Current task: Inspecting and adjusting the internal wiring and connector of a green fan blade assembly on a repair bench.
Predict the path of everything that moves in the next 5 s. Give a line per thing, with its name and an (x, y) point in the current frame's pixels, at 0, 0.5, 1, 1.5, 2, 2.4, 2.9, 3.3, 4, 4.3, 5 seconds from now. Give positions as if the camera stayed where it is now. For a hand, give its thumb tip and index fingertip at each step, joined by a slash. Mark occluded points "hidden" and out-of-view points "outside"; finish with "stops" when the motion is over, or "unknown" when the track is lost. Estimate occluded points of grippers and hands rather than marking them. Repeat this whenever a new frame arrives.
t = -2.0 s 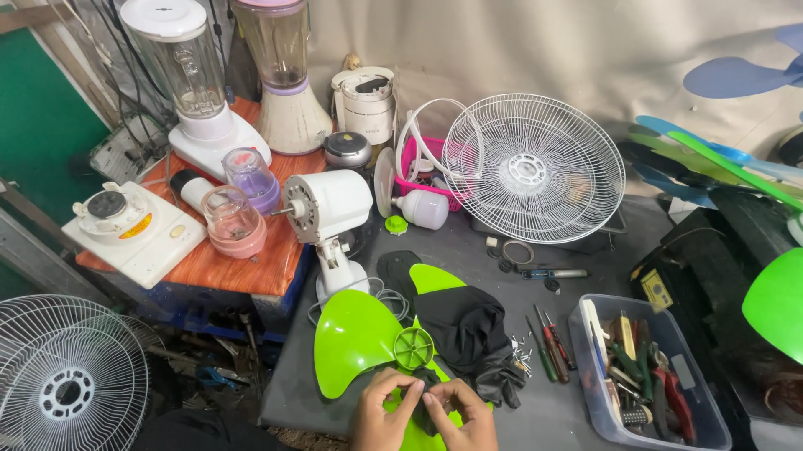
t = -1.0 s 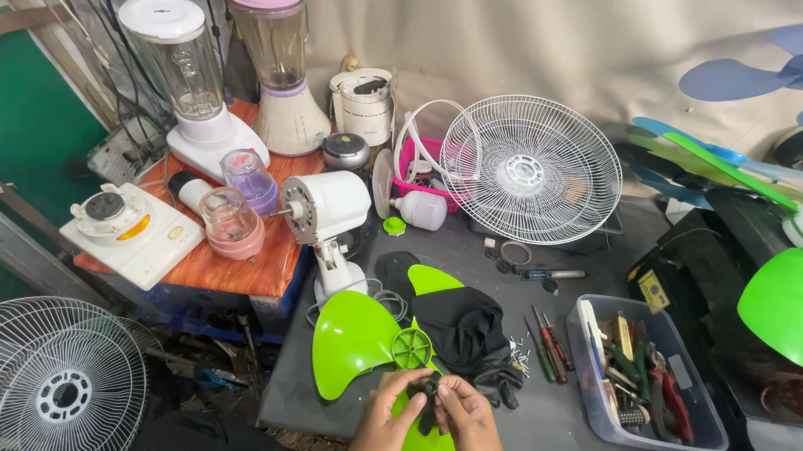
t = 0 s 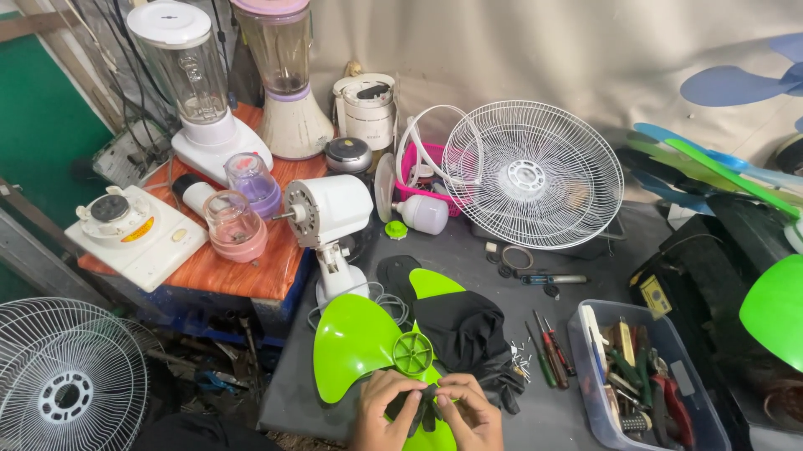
black rubber glove: (419, 406) (416, 410) (418, 412) (415, 409) (415, 403) (415, 410) (415, 412) (414, 413) (420, 416) (418, 420) (418, 424)
left hand: (420, 388)/(428, 389) (425, 392)/(429, 392) (427, 395)/(432, 394) (421, 391)/(423, 391) (424, 390)/(434, 373) (420, 391)/(422, 395) (425, 394)/(429, 394) (428, 397)/(430, 393) (431, 394)/(433, 387) (426, 392)/(426, 396) (430, 395)/(424, 403)

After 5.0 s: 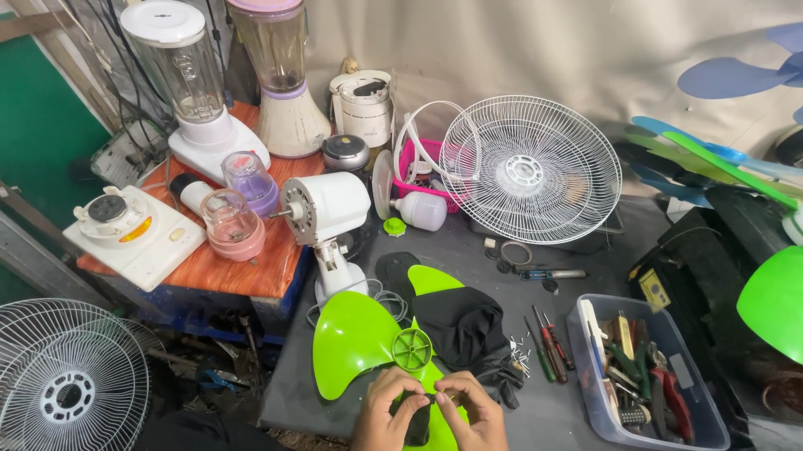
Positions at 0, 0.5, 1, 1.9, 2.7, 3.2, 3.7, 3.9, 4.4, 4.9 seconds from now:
black rubber glove: (418, 420) (419, 421) (421, 418) (425, 414) (432, 419) (431, 421) (430, 423) (430, 424) (438, 408) (434, 414)
left hand: (429, 391)/(423, 399) (433, 392)/(425, 401) (430, 388)/(429, 397) (425, 359)/(432, 358) (437, 383)/(441, 369) (434, 381)/(436, 383) (436, 381)/(438, 387) (433, 377)/(436, 384) (413, 365)/(420, 369) (402, 362)/(407, 384)

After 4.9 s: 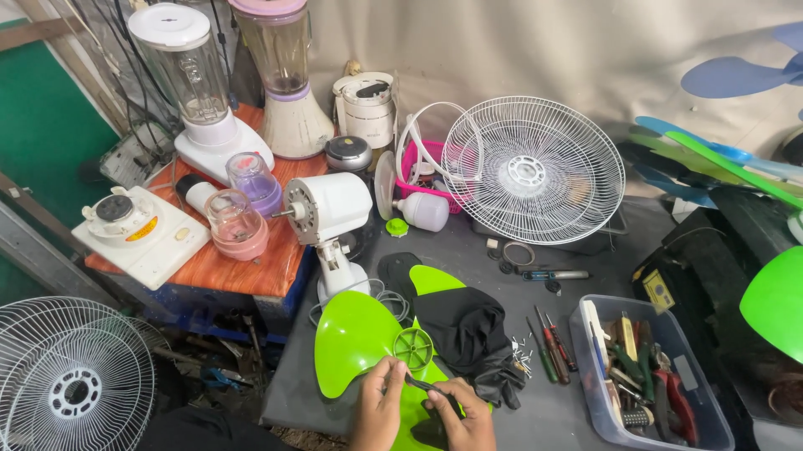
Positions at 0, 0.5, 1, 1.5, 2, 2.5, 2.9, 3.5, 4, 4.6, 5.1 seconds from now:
black rubber glove: (434, 413) (434, 410) (444, 406) (444, 404) (440, 409) (426, 395) (430, 397) (424, 395) (423, 401) (422, 401) (412, 401)
left hand: (403, 362)/(408, 384) (411, 368)/(411, 374) (393, 357)/(402, 361) (400, 358)/(405, 365) (433, 388)/(437, 386) (419, 375)/(417, 367) (417, 375)/(415, 379) (421, 379)/(421, 376) (433, 387)/(432, 386) (429, 383)/(437, 357) (424, 378)/(423, 378)
right hand: (432, 391)/(428, 398) (433, 388)/(430, 401) (447, 383)/(441, 396) (445, 383)/(442, 392) (460, 374)/(454, 378) (443, 388)/(444, 376) (451, 381)/(451, 372) (446, 385)/(446, 377) (438, 387)/(436, 389) (443, 386)/(439, 385) (447, 387)/(446, 383)

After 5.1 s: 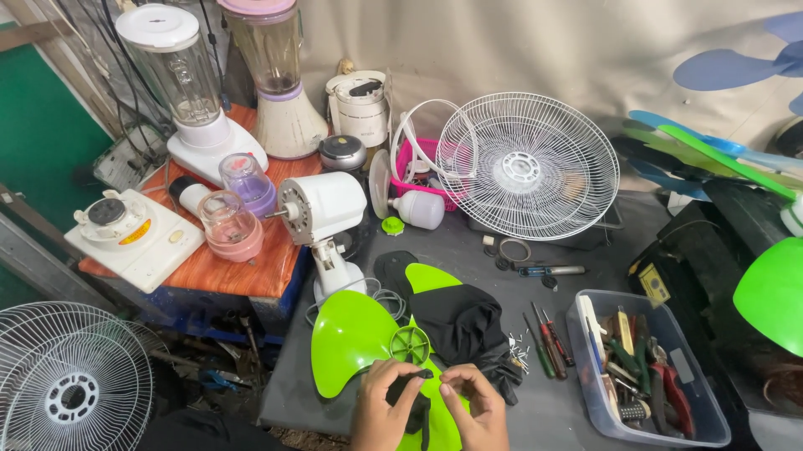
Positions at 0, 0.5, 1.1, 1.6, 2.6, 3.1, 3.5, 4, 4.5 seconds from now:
black rubber glove: (410, 398) (416, 401) (420, 398) (427, 398) (433, 401) (430, 390) (427, 383) (415, 383) (427, 391)
left hand: (422, 375)/(421, 376) (431, 382)/(432, 381) (429, 380)/(432, 384) (418, 384)/(419, 390) (394, 365)/(395, 358) (434, 384)/(426, 358) (417, 378)/(417, 360) (403, 364)/(411, 355) (401, 370)/(393, 351)
right hand: (444, 384)/(443, 380) (450, 382)/(449, 384) (447, 383)/(449, 377) (472, 373)/(468, 371) (447, 373)/(448, 386) (460, 368)/(455, 377) (455, 370)/(449, 376) (409, 405)/(429, 367) (452, 379)/(443, 378)

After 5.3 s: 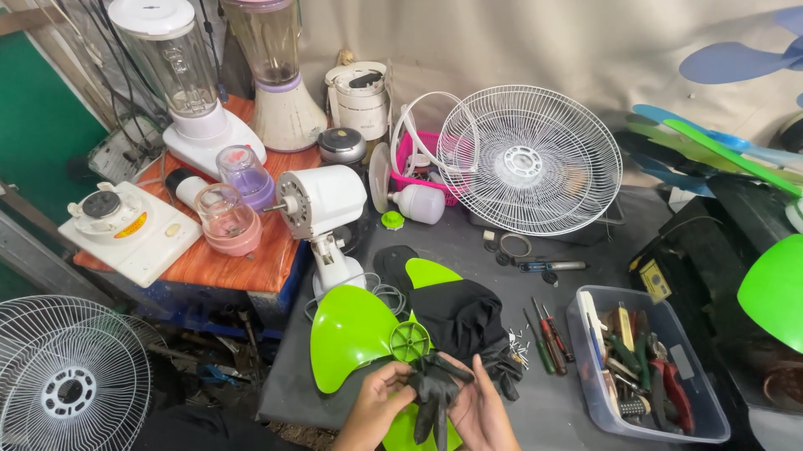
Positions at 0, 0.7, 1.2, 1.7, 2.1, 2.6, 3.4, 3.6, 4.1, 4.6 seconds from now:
black rubber glove: (434, 391) (411, 371) (411, 372) (408, 373) (405, 374) (406, 372) (402, 373) (404, 375) stops
left hand: (418, 383)/(421, 379) (411, 374)/(407, 360) (393, 364)/(388, 342) (405, 369)/(388, 344) (398, 368)/(387, 344) (403, 369)/(389, 350) (407, 370)/(386, 345) (410, 374)/(389, 345) (412, 377)/(393, 346) (411, 388)/(393, 350)
right hand: (474, 358)/(437, 354) (431, 383)/(430, 385) (442, 376)/(443, 384) (440, 376)/(436, 380) (420, 395)/(427, 395) (427, 388)/(428, 389) (423, 391)/(425, 393) (429, 387)/(431, 373) (431, 385)/(434, 388) (431, 389)/(434, 373)

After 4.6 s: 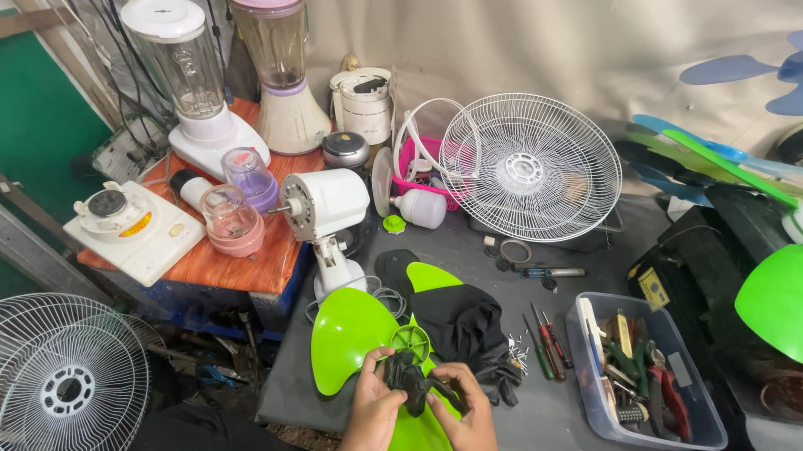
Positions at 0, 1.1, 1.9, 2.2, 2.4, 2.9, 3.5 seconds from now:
left hand: (410, 392)/(393, 353) (414, 380)/(399, 353) (425, 381)/(403, 358) (422, 381)/(398, 355) (432, 385)/(398, 344) (418, 382)/(403, 349) (402, 391)/(384, 347)
right hand: (430, 392)/(433, 377) (440, 383)/(441, 388) (432, 389)/(435, 395) (439, 385)/(438, 385) (433, 387)/(434, 388) (426, 392)/(431, 388) (425, 388)/(428, 382)

